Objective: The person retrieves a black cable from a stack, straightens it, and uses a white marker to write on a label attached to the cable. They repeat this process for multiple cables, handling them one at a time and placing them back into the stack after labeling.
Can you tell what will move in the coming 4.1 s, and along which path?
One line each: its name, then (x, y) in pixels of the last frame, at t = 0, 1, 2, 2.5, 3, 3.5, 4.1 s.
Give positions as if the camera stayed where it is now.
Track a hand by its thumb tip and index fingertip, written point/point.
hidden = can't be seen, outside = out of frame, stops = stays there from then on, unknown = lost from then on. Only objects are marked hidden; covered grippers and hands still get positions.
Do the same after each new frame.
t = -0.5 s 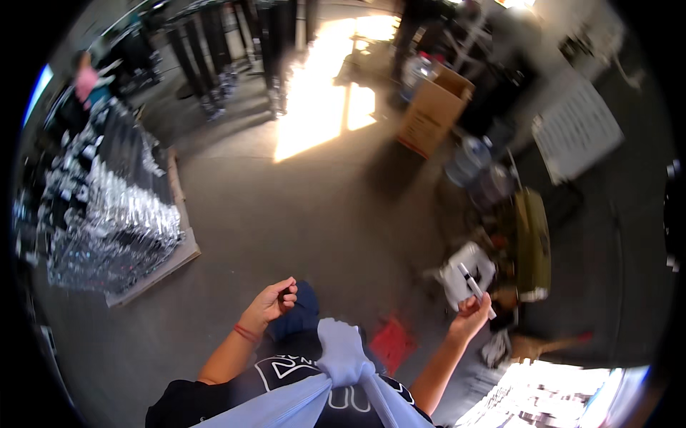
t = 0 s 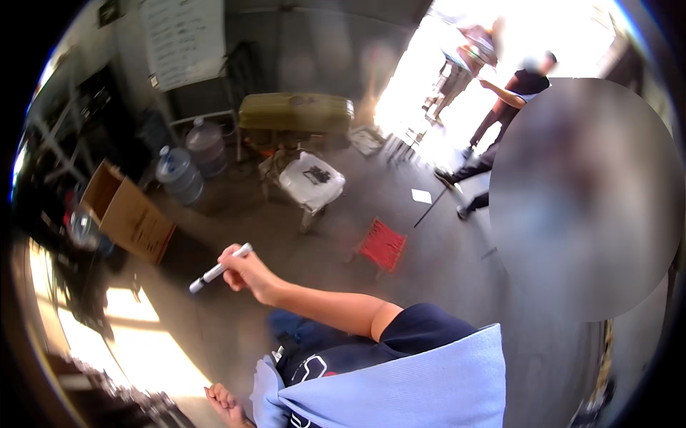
white marker with black band: (221, 267) (33, 269) hidden hidden hidden hidden hidden
small black marker cap: (242, 409) (60, 352) hidden hidden hidden hidden hidden
left hand: (203, 387)/(212, 394) (58, 354)/(59, 349) unknown
right hand: (228, 260)/(232, 262) (32, 252)/(33, 256) unknown

